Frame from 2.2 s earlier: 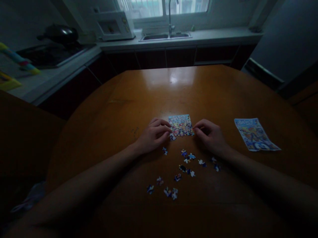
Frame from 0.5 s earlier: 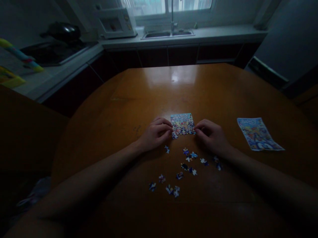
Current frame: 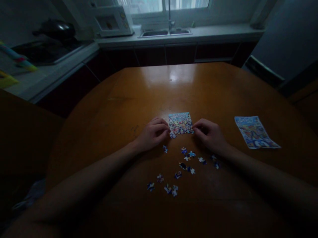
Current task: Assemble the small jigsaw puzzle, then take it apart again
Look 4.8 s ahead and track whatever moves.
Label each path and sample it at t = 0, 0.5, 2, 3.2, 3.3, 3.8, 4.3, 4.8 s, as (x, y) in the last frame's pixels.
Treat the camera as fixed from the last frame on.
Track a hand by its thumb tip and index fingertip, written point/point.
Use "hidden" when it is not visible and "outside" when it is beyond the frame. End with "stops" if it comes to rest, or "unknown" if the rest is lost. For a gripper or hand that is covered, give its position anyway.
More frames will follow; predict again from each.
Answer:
dark blue and white jigsaw piece: (151, 186) (151, 186) (151, 186) (151, 186) (151, 186) (159, 160) (167, 135) (176, 134)
left hand: (169, 131)/(170, 134) (169, 134)/(170, 140) (171, 135)/(169, 142) (168, 125)/(171, 130) (169, 126)/(171, 130) (168, 127)/(170, 131) (168, 128)/(171, 130) (177, 141)/(173, 137)
right hand: (194, 129)/(194, 131) (194, 129)/(193, 131) (194, 129)/(194, 131) (155, 186)/(154, 183) (155, 183)/(154, 181) (153, 185)/(151, 180) (173, 141)/(170, 142) (180, 135)/(178, 132)

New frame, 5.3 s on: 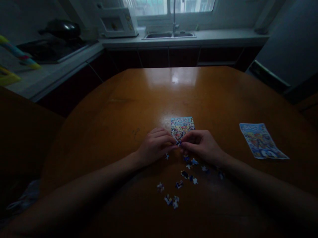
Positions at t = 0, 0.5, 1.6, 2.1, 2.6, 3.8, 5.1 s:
dark blue and white jigsaw piece: (179, 143) (178, 142) (178, 145) (180, 139) (179, 140) (192, 130) (215, 197)
left hand: (178, 148)/(175, 145) (177, 146)/(178, 140) (179, 152)/(177, 144) (175, 143)/(176, 143) (170, 143)/(177, 145) (168, 141)/(177, 145) (170, 139)/(176, 144)
right hand: (180, 145)/(181, 143) (181, 147)/(177, 140) (181, 148)/(182, 146) (185, 143)/(182, 145) (183, 144)/(181, 147) (198, 135)/(193, 135) (224, 175)/(220, 173)

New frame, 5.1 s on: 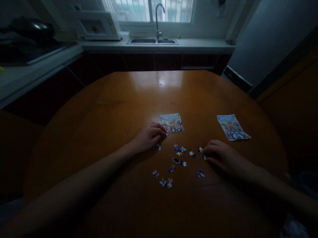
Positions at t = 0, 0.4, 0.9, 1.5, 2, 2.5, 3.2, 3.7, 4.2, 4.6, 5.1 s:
blue patterned jigsaw piece: (204, 157) (204, 157) (196, 129) (172, 136) (171, 139) (169, 140) (171, 129) (170, 133) stops
left hand: (161, 134)/(166, 138) (161, 134)/(166, 138) (161, 135)/(167, 136) (167, 138)/(171, 135) (168, 142)/(169, 139) (168, 143)/(167, 140) (166, 135)/(166, 134) (166, 137)/(168, 139) (166, 137)/(168, 139) (164, 136)/(169, 135) (164, 139)/(170, 136)
right hand: (207, 158)/(205, 157) (208, 157)/(208, 158) (195, 130)/(194, 128) (172, 139)/(174, 130) (171, 142)/(173, 134) (171, 140)/(174, 137) (175, 133)/(173, 134) (172, 136)/(171, 139) (173, 136)/(170, 140) (178, 130)/(172, 132) (177, 131)/(173, 134)

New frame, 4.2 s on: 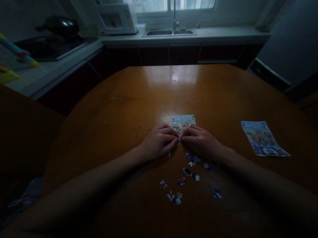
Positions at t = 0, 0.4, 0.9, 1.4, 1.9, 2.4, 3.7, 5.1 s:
left hand: (177, 141)/(179, 143) (175, 140)/(181, 139) (175, 143)/(182, 140) (172, 140)/(181, 138) (171, 141)/(182, 139) (172, 142)/(183, 140) (171, 142)/(183, 141) (170, 135)/(179, 136)
right hand: (185, 141)/(182, 145) (191, 135)/(184, 136) (190, 135)/(186, 139) (187, 138)/(182, 141) (188, 138)/(184, 142) (199, 129)/(191, 132) (201, 128)/(193, 130) (185, 161)/(184, 166)

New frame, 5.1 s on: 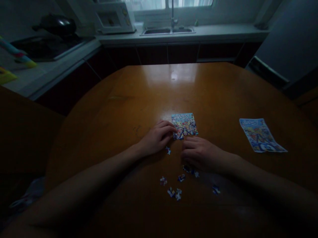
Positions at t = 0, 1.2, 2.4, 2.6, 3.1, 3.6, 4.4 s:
light blue and white jigsaw piece: (168, 151) (168, 151) (170, 149) (174, 145) (173, 140) (179, 137) (179, 140)
left hand: (169, 133)/(178, 134) (167, 133)/(171, 133) (170, 149)/(168, 149) (172, 147)/(172, 146) (171, 139)/(180, 139) (177, 139)/(173, 136) (178, 144)/(179, 140)
right hand: (184, 159)/(183, 163) (204, 120)/(199, 120) (204, 119)/(198, 119) (203, 119)/(198, 119) (203, 120)/(198, 120) (184, 139)/(184, 137) (181, 144)/(183, 140)

